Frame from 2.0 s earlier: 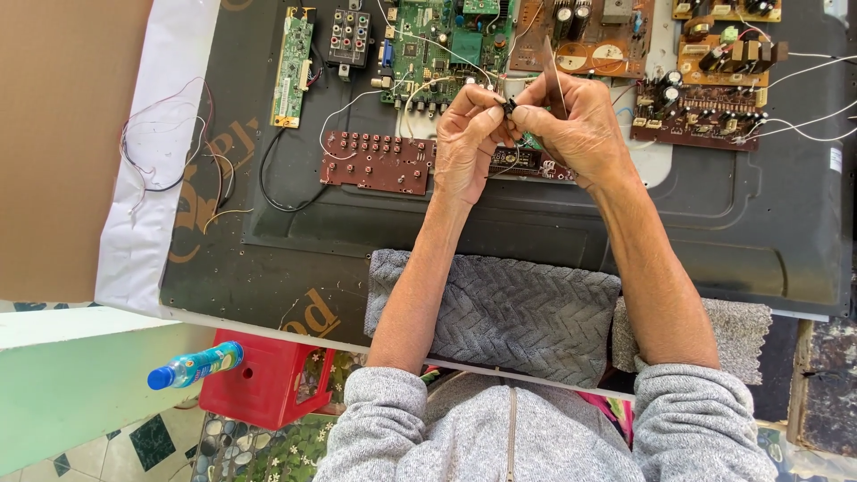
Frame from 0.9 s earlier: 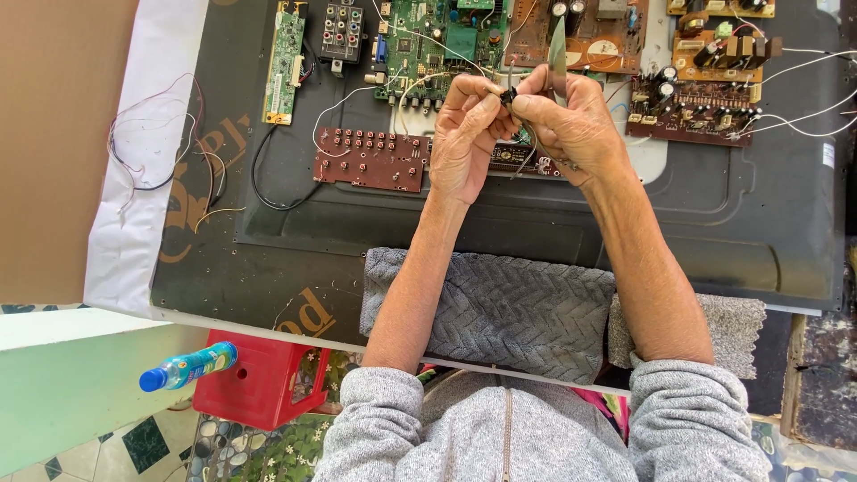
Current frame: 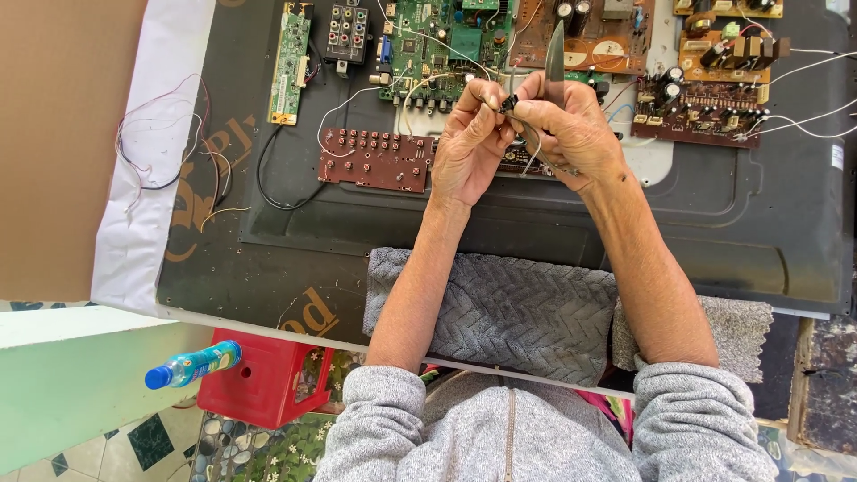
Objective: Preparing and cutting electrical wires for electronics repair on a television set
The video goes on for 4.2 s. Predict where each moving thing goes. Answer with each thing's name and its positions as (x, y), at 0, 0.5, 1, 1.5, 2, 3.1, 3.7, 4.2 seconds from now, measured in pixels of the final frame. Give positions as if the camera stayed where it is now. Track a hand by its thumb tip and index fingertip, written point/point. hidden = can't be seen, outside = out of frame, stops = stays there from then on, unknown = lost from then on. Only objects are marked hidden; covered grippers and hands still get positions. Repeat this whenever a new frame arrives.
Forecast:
steel knife blade: (554, 62) (555, 63) (588, 49) (582, 56) (568, 74) (597, 61) outside outside
small black connector: (509, 103) (517, 102) (537, 80) (526, 87) (518, 113) (544, 84) hidden hidden
thin gray wire: (525, 125) (523, 121) (518, 117) (528, 118) (502, 125) (512, 78) (523, 82) hidden
left hand: (490, 107)/(494, 105) (487, 109)/(492, 108) (486, 105)/(490, 109) (492, 104)/(496, 107) (498, 102)/(503, 102) (516, 106)/(527, 91) (525, 108)/(529, 102) (502, 103)/(500, 94)
right hand: (512, 104)/(521, 109) (518, 104)/(522, 104) (538, 86)/(545, 87) (531, 92)/(539, 93) (521, 117)/(523, 119) (545, 90)/(558, 101) outside outside

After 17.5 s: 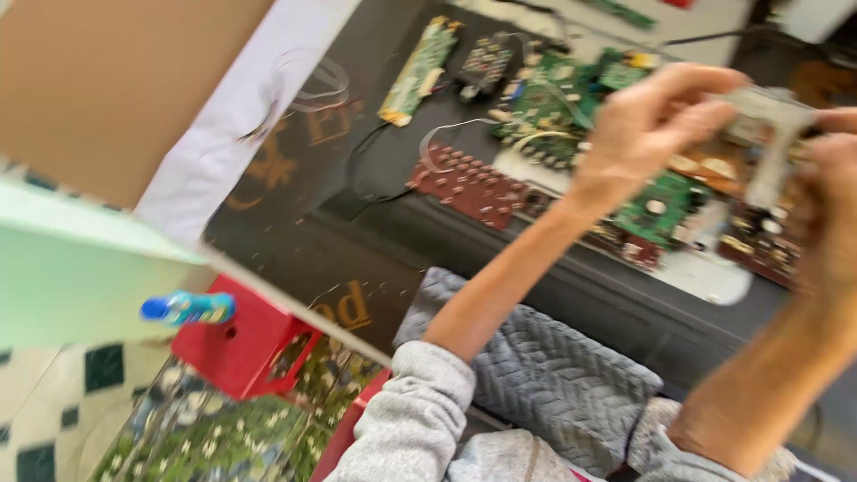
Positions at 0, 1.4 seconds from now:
small whitish plastic packet: (769, 118) (756, 134)
left hand: (732, 123)/(744, 94) (707, 104)/(721, 105)
right hand: (785, 150)/(797, 137) (744, 143)/(757, 140)

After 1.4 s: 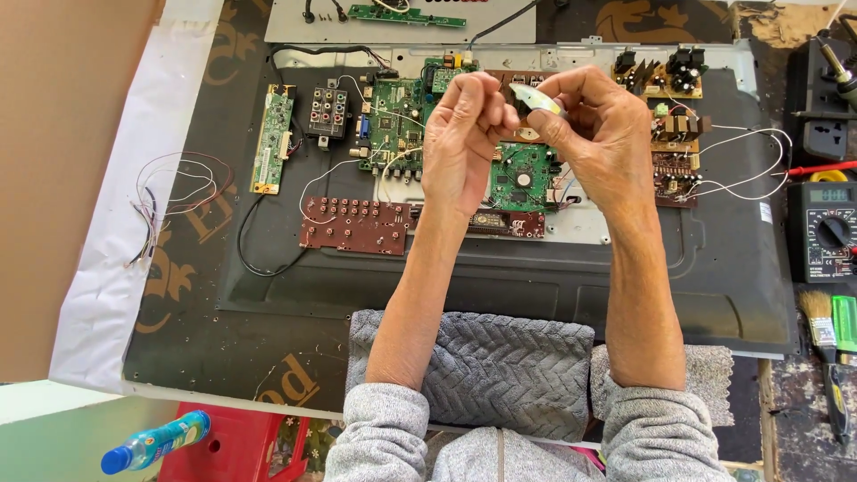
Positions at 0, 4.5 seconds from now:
left hand: (482, 90)/(497, 86) (387, 80)/(394, 69)
right hand: (529, 110)/(538, 103) (562, 408)/(541, 402)

